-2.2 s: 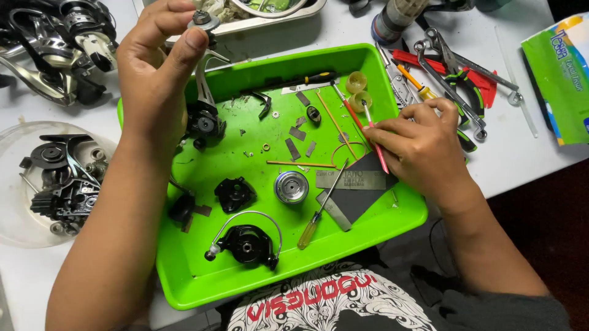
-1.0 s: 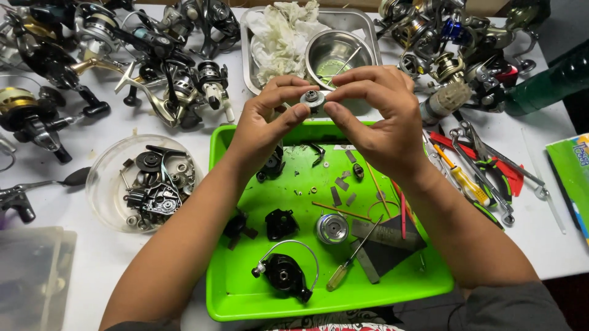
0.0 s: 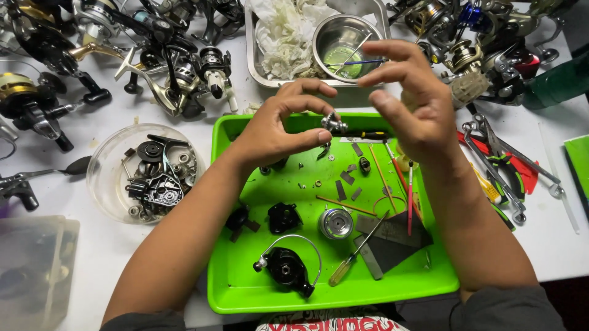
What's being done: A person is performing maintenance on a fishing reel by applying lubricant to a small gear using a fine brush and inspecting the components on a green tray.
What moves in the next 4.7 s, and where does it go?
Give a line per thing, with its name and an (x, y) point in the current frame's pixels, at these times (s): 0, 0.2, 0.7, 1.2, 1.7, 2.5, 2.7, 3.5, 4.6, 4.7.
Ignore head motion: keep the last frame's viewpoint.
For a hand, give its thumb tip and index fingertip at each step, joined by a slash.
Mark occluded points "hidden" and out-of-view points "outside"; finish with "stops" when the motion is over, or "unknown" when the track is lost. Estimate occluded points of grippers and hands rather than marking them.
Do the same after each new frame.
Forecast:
small metal gear with shaft: (332, 124) (320, 95) (328, 103) (331, 107) (333, 109) stops
left hand: (330, 135)/(334, 120) (320, 109)/(316, 90) (331, 120)/(326, 94) (332, 123)/(329, 98) (335, 124)/(330, 100) (335, 124)/(331, 101) stops
right hand: (375, 95)/(364, 87) (374, 101)/(370, 90) (348, 110)/(352, 96) (349, 109)/(352, 102) (347, 113)/(349, 104) (346, 113)/(347, 105) (345, 112)/(347, 108) stops

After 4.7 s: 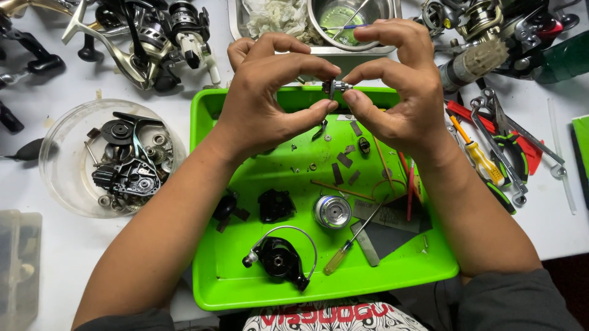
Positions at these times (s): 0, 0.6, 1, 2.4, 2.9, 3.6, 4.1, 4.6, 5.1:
small metal gear with shaft: (335, 87) (335, 88) (334, 88) (336, 106) (337, 106) (337, 103) (336, 100) (336, 97) (331, 89)
pink-handled fine brush: (410, 188) (410, 188) (410, 188) (410, 188) (410, 188) (410, 188) (410, 188) (421, 178) (476, 143)
black reel body with silver foot: (267, 150) (265, 151) (264, 151) (221, 114) (222, 113) (229, 116) (248, 112) (268, 107) (288, 103)
left hand: (335, 104)/(336, 75) (336, 103)/(334, 77) (335, 103)/(335, 79) (330, 115)/(338, 95) (332, 118)/(338, 95) (332, 118)/(338, 92) (333, 114)/(335, 89) (334, 112)/(334, 86) (332, 104)/(319, 82)
right hand: (346, 90)/(348, 84) (346, 91)/(352, 78) (345, 90)/(350, 82) outside/(297, 1) outside (462, 156)/(453, 156) (424, 176)/(414, 181) (422, 172)/(417, 178) (454, 135)/(456, 137)

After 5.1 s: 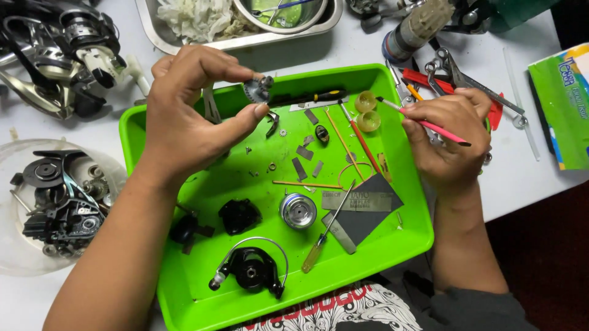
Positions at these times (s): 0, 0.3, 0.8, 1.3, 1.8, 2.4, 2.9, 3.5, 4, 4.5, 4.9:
small metal gear with shaft: (259, 90) (254, 86) (256, 84) (257, 86) (255, 86) (259, 90) (248, 89) (250, 80) (250, 84) stops
pink-handled fine brush: (423, 122) (425, 123) (428, 125) (406, 122) (404, 122) (489, 101) (365, 56) (349, 59) (344, 61) (352, 60) (355, 66)
black reel body with silver foot: (214, 115) (208, 109) (208, 108) (222, 145) (222, 149) (209, 163) (202, 170) stops
left hand: (264, 106)/(244, 85) (260, 103)/(242, 84) (261, 103)/(245, 82) (263, 102)/(246, 81) (262, 101)/(245, 81) (265, 110)/(246, 86) (256, 109)/(239, 83) (255, 100)/(239, 74) stops
right hand: (404, 114)/(407, 115) (408, 113)/(408, 118) (414, 115)/(414, 118) (388, 119)/(394, 117) (389, 120)/(394, 120) (475, 100)/(486, 93) (366, 57)/(364, 43) (343, 68)/(351, 51) (332, 70)/(340, 55) (340, 69)/(350, 53) (340, 74)/(354, 62)

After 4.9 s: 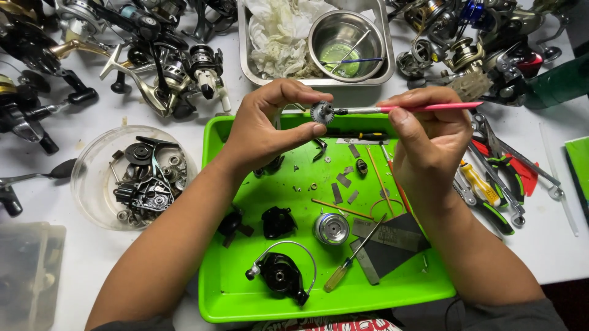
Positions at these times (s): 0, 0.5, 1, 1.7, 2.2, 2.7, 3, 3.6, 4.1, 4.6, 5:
small metal gear with shaft: (322, 112) (322, 112) (322, 111) (322, 113) (323, 112) (328, 121) (329, 128) (330, 129) (327, 123) (323, 113) (321, 108)
pink-handled fine brush: (409, 109) (408, 107) (406, 114) (408, 110) (411, 119) (424, 96) (397, 97) (397, 98) (408, 97) (403, 119) (399, 129)
black reel body with silver foot: (270, 165) (269, 166) (269, 166) (269, 166) (270, 167) (228, 143) (227, 144) (229, 143) (270, 169) stops
left hand: (324, 129)/(317, 104) (324, 129)/(319, 103) (324, 128)/(317, 104) (324, 129)/(318, 104) (325, 126)/(318, 105) (327, 136)/(329, 112) (327, 143)/(331, 116) (326, 143)/(333, 116) (326, 137)/(327, 112) (325, 129)/(318, 106) (323, 124)/(315, 100)
right hand: (395, 113)/(408, 105) (389, 109)/(402, 105) (386, 117)/(399, 113) (391, 111)/(402, 108) (395, 121)/(408, 116) (411, 103)/(436, 79) (399, 101)/(407, 82) (397, 101)/(406, 84) (404, 100)/(419, 86) (390, 118)/(414, 115) (384, 122)/(406, 127)

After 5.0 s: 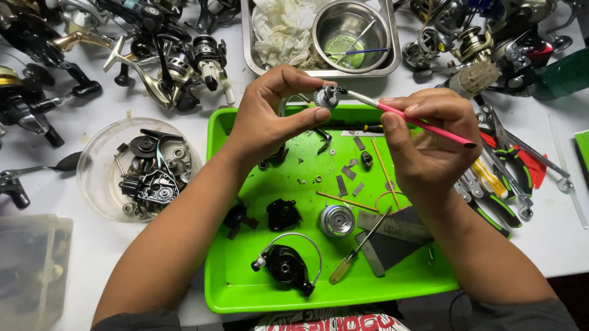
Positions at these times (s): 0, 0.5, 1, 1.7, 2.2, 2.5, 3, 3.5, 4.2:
pink-handled fine brush: (406, 118) (402, 121) (405, 122) (397, 125) (390, 129) (390, 130) (412, 106) (407, 110) (406, 118)
right hand: (391, 111)/(413, 115) (385, 111)/(405, 117) (390, 112)/(411, 118) (378, 116)/(396, 122) (370, 119)/(389, 126) (370, 119)/(388, 127) (396, 106)/(421, 102) (390, 106)/(412, 107) (387, 112)/(410, 114)

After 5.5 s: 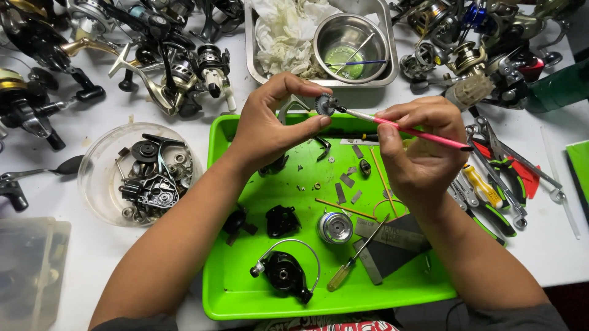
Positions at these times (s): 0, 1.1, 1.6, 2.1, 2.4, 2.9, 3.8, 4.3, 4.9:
pink-handled fine brush: (403, 129) (409, 131) (411, 121) (411, 116) (411, 120) (414, 128) (411, 131) (415, 126) (410, 130)
left hand: (329, 119)/(318, 99) (330, 121)/(323, 100) (331, 125)/(323, 104) (330, 129)/(327, 105) stops
right hand: (385, 121)/(405, 125) (390, 122)/(411, 129) (395, 117)/(413, 118) (397, 114)/(417, 111) (395, 117)/(416, 115) (397, 120)/(417, 124) (392, 122)/(410, 127) (394, 117)/(413, 120) (391, 118)/(410, 126)

